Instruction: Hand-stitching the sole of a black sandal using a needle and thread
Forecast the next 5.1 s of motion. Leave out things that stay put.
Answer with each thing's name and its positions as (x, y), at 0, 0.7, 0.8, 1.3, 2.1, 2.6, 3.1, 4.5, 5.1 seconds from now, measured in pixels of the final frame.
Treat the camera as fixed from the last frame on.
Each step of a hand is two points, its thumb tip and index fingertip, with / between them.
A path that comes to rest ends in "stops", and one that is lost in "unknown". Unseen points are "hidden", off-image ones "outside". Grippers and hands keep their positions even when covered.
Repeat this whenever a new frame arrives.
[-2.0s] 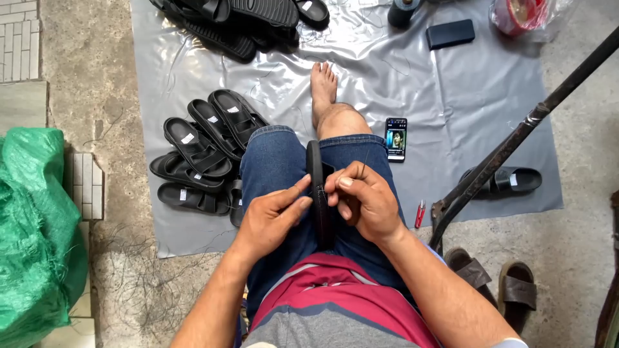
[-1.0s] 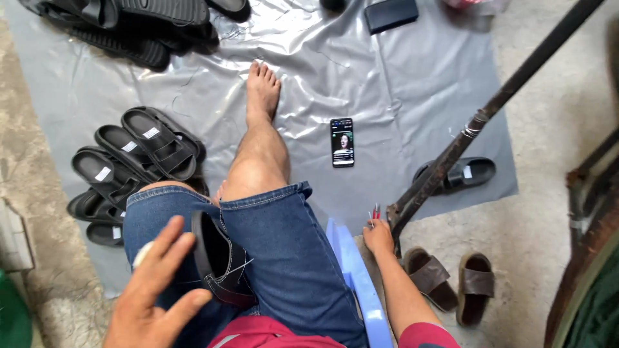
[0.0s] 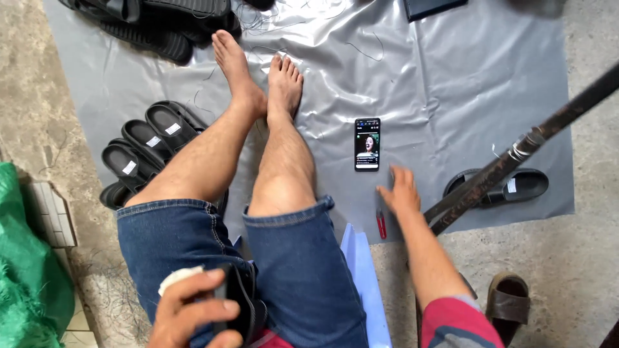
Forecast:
smartphone with lit screen: (367, 144) (365, 150) (365, 152) (366, 150) (381, 152) stops
stitching awl needle: hidden (376, 128) (377, 128) (386, 132) (401, 137) hidden hidden hidden hidden
left hand: (239, 332)/(232, 308) (212, 28)/(210, 38) (212, 27)/(211, 37) (213, 25)/(210, 37) (215, 29)/(210, 37) (216, 30)/(213, 41) (213, 32)/(211, 41) stops
right hand: (379, 188)/(392, 167) (372, 138)/(374, 124) (372, 140)/(376, 124) (353, 159)/(387, 147) (380, 159)/(407, 128) (390, 147)/(399, 131) (390, 149)/(404, 132) (387, 154)/(406, 145) (383, 162)/(406, 143)

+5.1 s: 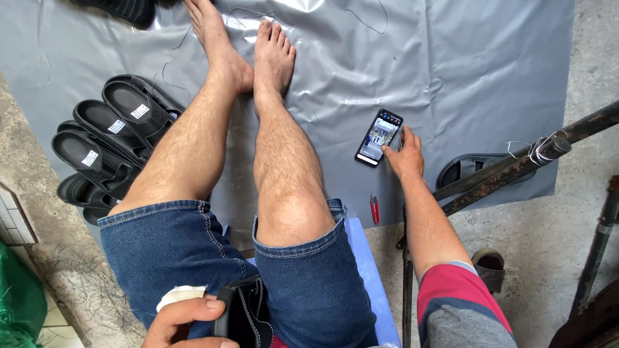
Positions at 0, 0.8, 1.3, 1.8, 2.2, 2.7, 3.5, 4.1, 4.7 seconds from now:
black sandal with stitched sole: (244, 312) (231, 303) outside outside outside outside outside outside outside
red thread snips: (374, 209) (373, 208) (400, 280) outside outside outside outside outside outside
left hand: outside outside (209, 342)/(170, 295) outside outside outside outside outside outside
right hand: (384, 146)/(408, 126) (365, 208)/(375, 208) (395, 267)/(401, 255) (364, 347)/(375, 318) outside outside outside outside/(302, 344) outside

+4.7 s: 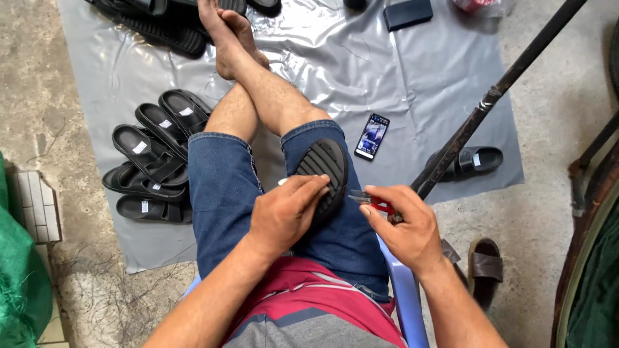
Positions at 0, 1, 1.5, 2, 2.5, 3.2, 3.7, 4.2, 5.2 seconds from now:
black sandal with stitched sole: (314, 189) (316, 189) (302, 192) (253, 224) (228, 277) (268, 189) (273, 186) (275, 184) (269, 188)
red thread snips: (374, 202) (356, 187) (328, 264) hidden hidden hidden hidden hidden (343, 281)
stitching awl needle: (395, 217) hidden hidden (337, 254) (326, 271) (310, 237) (298, 211) (298, 203) (315, 214)
left hand: (323, 188)/(328, 183) (328, 188)/(334, 181) (314, 134)/(310, 119) (233, 182)/(216, 190) (213, 270)/(213, 244) (277, 238)/(249, 200) (291, 240)/(264, 199) (289, 234)/(269, 196) (289, 262)/(267, 209)
right hand: (361, 207)/(366, 187) (352, 192)/(353, 181) (318, 273)/(325, 262) (330, 265)/(346, 263) (327, 278)/(337, 279) (274, 230)/(283, 186) (279, 210)/(276, 209) (282, 202)/(283, 208) (307, 227)/(300, 202)

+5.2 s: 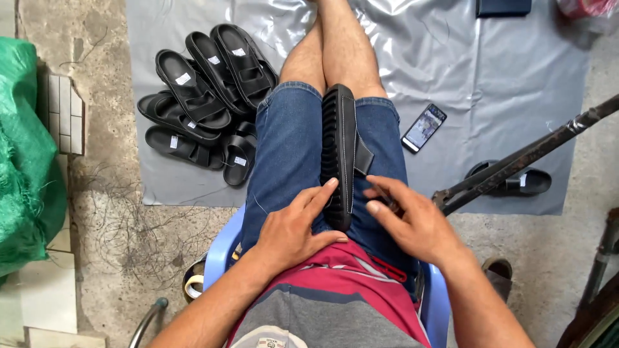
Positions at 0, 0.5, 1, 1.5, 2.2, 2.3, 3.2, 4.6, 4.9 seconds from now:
stitching awl needle: (383, 196) (352, 197) (346, 211) (344, 212) (349, 209) (351, 209) (350, 208) (363, 213) (354, 210)
left hand: (343, 239)/(335, 178) (324, 232)/(319, 175) (330, 233)/(329, 180) (332, 234)/(331, 180) (343, 229)/(340, 180) (345, 229)/(342, 181) (347, 227)/(343, 177) (284, 226)/(293, 226) (291, 252)/(301, 246)
right hand: (371, 208)/(367, 180) (338, 215)/(333, 175) (365, 223)/(348, 213) (368, 224)/(344, 213) (369, 224)/(348, 208) (368, 223)/(347, 208) (352, 210)/(344, 203) (373, 213)/(366, 210) (347, 217)/(351, 218)

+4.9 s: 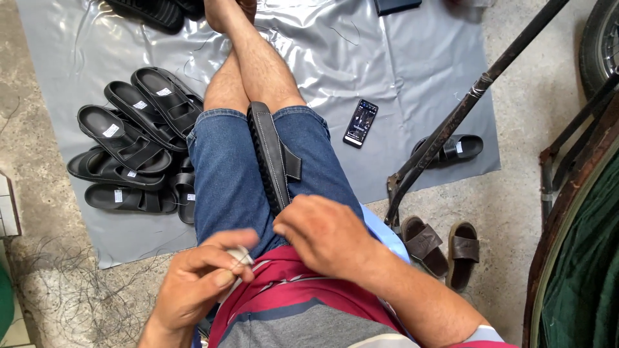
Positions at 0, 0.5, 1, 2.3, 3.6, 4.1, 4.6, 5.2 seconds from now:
black sandal with stitched sole: (271, 166) (273, 169) (269, 168) (268, 172) (271, 185) (264, 185) stops
stitching awl needle: (283, 218) (282, 217) (281, 218) (310, 216) (254, 81) (246, 78) (239, 74) (239, 73)
left hand: (229, 275)/(237, 267) (252, 226)/(244, 209) (264, 235)/(273, 204) outside (282, 249)/(253, 200) (275, 249)/(249, 198) stops
right hand: (276, 227)/(283, 227) (298, 234)/(281, 217) (302, 232)/(283, 220) (309, 231)/(310, 224) (252, 97)/(260, 91) (243, 91)/(245, 84) (237, 82)/(247, 86) (237, 81)/(246, 83)

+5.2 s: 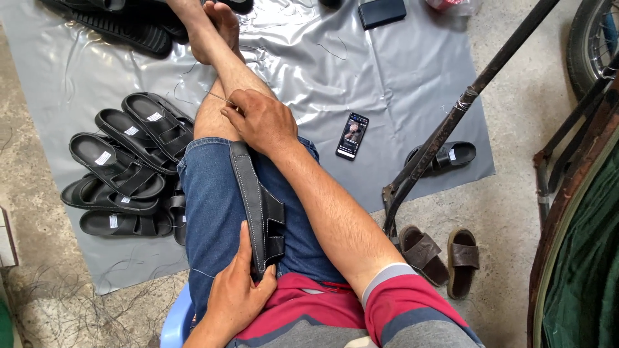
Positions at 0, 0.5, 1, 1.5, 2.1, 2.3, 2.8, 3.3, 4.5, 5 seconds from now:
stitching awl needle: (225, 101) (226, 102) (225, 101) (225, 100) (227, 100) (233, 101) stops
left hand: (271, 271)/(242, 220) (273, 271)/(241, 220) (272, 269)/(240, 219) (280, 268)/(245, 218) (280, 268)/(245, 218) (281, 267)/(246, 218) (279, 268)/(245, 219) (279, 268)/(246, 220) (242, 347)/outside unknown

